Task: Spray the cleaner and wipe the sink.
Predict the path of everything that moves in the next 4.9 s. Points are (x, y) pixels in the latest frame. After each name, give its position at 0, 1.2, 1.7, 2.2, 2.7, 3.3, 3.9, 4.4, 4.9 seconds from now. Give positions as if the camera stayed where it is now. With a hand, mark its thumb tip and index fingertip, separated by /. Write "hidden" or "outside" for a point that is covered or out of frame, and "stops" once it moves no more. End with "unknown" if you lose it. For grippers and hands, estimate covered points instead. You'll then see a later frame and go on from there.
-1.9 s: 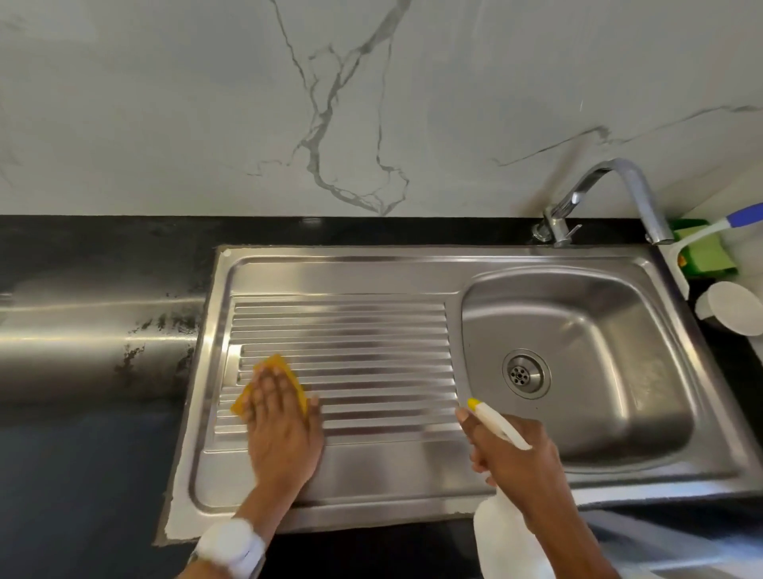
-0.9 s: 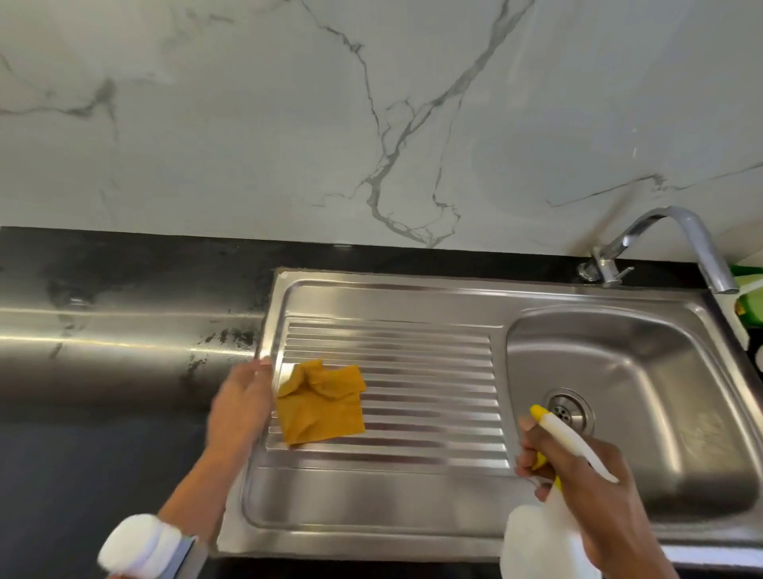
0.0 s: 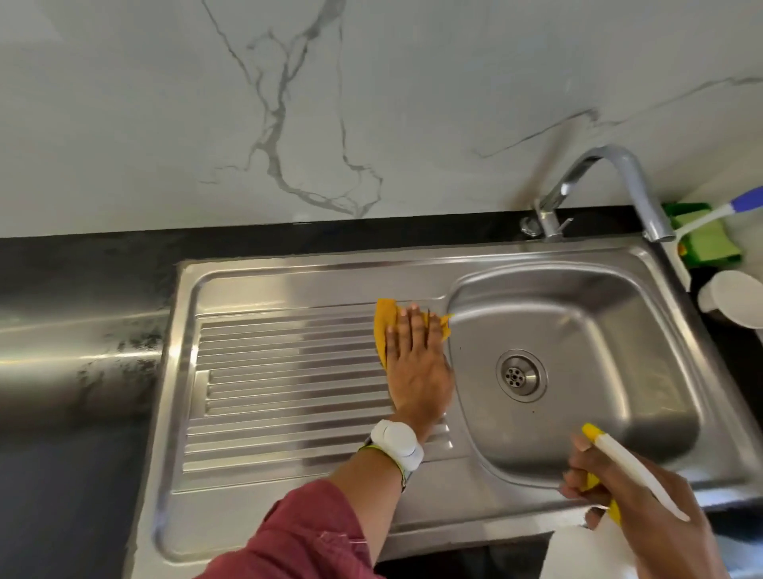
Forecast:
yellow cleaning cloth: (405, 331) (228, 303) (253, 311) (282, 319) (309, 328) (458, 328) (85, 250) (342, 228) (516, 228)
white spray bottle with yellow nozzle: (606, 523) (470, 439) (475, 448) (479, 457) (483, 465) (520, 442) (346, 347) (438, 389) (566, 424)
left hand: (438, 351)/(429, 318) (289, 292)/(251, 288) unknown
right hand: (573, 442)/(569, 462) (447, 377)/(449, 412) unknown

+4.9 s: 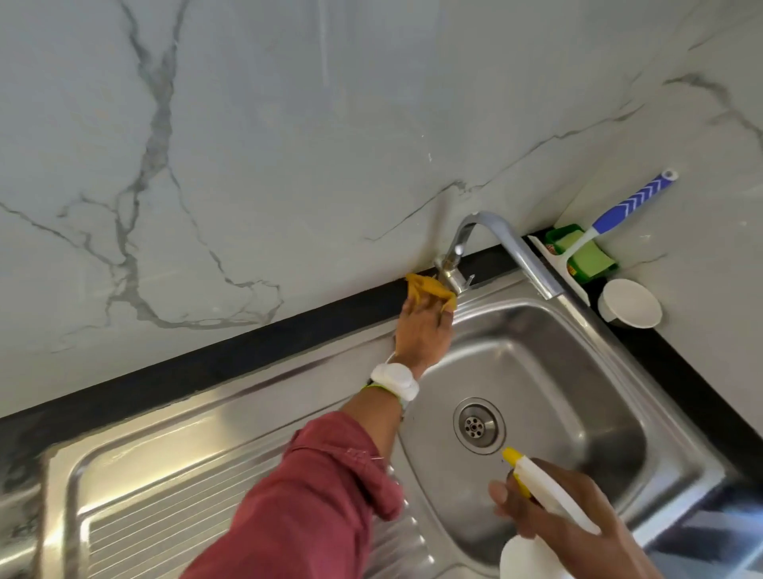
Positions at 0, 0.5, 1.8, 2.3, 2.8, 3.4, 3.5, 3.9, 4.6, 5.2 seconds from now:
yellow cleaning cloth: (429, 293) (234, 533) (384, 544) (207, 578) (213, 470) (399, 559) outside outside (366, 432) (66, 459)
white spray bottle with yellow nozzle: (539, 531) outside outside outside outside outside outside outside outside (439, 568)
left hand: (444, 310)/(445, 312) (183, 514)/(194, 518) (391, 499)/(399, 513) outside/(248, 565) (249, 476)/(218, 444) (385, 504)/(421, 513) (241, 543)/(282, 533) outside/(151, 557) (408, 426)/(386, 393) (38, 476)/(83, 465)
right hand: (491, 489)/(520, 510) (409, 548)/(428, 539) outside outside outside outside outside outside outside (385, 555)/(406, 537)

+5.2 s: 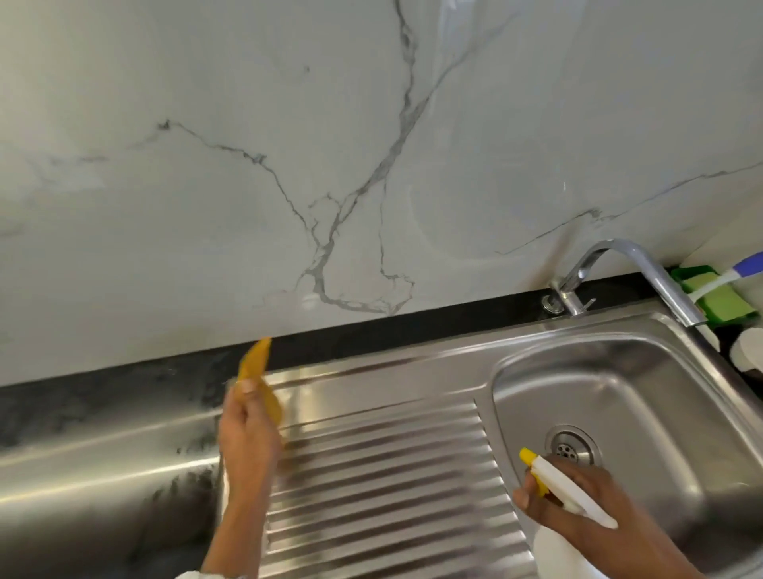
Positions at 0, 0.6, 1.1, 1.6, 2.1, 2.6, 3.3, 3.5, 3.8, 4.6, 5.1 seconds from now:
yellow cleaning cloth: (260, 380) (339, 352) (496, 325) (398, 481) (271, 485) (231, 461) (415, 392) (452, 427) (366, 476) (468, 412) outside
white spray bottle with yellow nozzle: (564, 525) (551, 494) (719, 565) outside outside (571, 561) (602, 540) (593, 540) (548, 558) outside outside
left hand: (247, 386)/(266, 388) (387, 329)/(370, 329) (519, 360)/(527, 348) (415, 497)/(429, 478) (247, 452)/(231, 414) (289, 459)/(242, 428) (459, 415)/(444, 378) (480, 486)/(486, 442) (385, 532)/(384, 478) (502, 452)/(489, 408) outside
right hand: (516, 501)/(529, 498) (509, 452)/(515, 451) (671, 506)/(671, 511) (601, 557)/(605, 553) outside outside (554, 510)/(563, 507) (541, 500)/(548, 494) (499, 521)/(511, 516) (582, 569)/(594, 563) outside

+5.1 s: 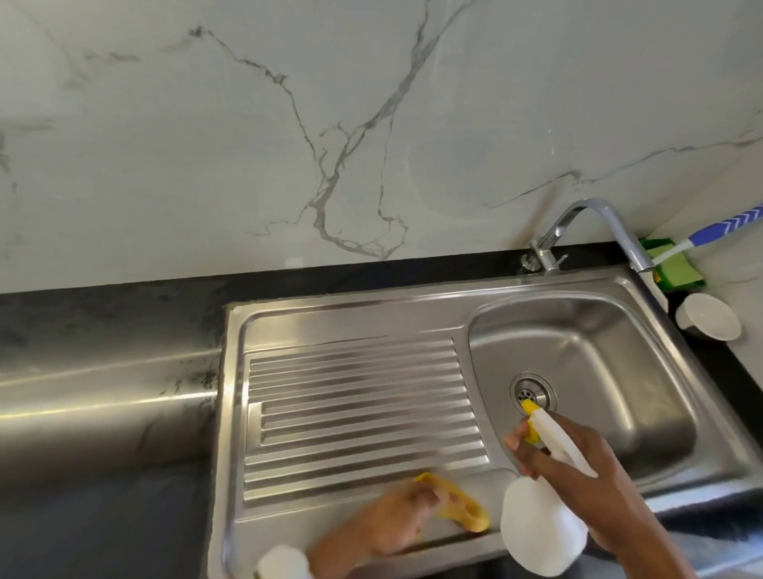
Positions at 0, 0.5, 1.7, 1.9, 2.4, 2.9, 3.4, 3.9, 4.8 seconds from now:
yellow cleaning cloth: (453, 501) (273, 434) (384, 414) (251, 400) (223, 384) (412, 350) (333, 422) (282, 378) (301, 473)
white spray bottle with yellow nozzle: (546, 493) (517, 494) (543, 465) (515, 442) (516, 432) (549, 419) (516, 426) (499, 415) (532, 518)
left hand: (437, 485)/(449, 491) (241, 417)/(235, 388) (375, 386)/(381, 392) (244, 385)/(226, 372) (302, 381)/(268, 353) (451, 378)/(439, 342) (345, 439)/(334, 408) (302, 372)/(274, 342) (353, 494)/(339, 445)
right hand: (508, 449)/(518, 451) (477, 451)/(486, 452) (512, 447)/(515, 434) (485, 434)/(489, 427) (489, 425)/(490, 410) (516, 417)/(518, 400) (484, 413)/(489, 405) (457, 396)/(475, 405) (454, 488)/(480, 496)

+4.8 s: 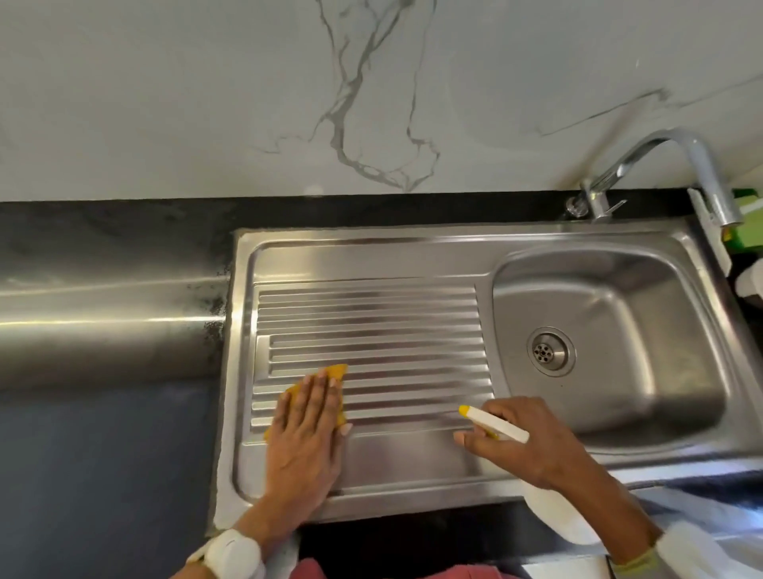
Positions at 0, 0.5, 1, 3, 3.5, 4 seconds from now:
yellow cleaning cloth: (310, 402) (282, 334) (253, 263) hidden hidden hidden
white spray bottle with yellow nozzle: (542, 478) (556, 387) (416, 236) hidden hidden hidden
right hand: (463, 437)/(490, 448) (505, 366)/(520, 355) (392, 177)/(404, 197) unknown

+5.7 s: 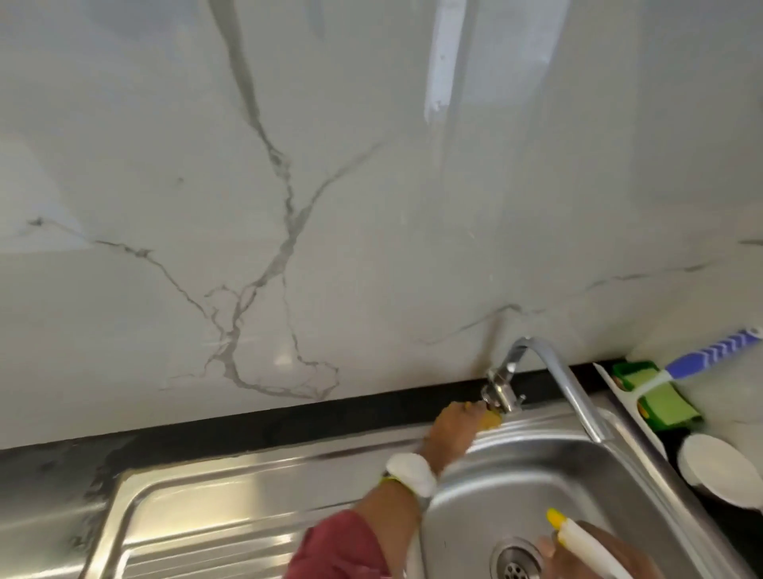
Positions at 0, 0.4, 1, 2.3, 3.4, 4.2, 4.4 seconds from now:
yellow cleaning cloth: hidden hidden (309, 445) (265, 493) (435, 404) (184, 462) (165, 466)
white spray bottle with yellow nozzle: hidden (548, 517) (523, 422) (480, 505) (575, 550) outside (479, 573)

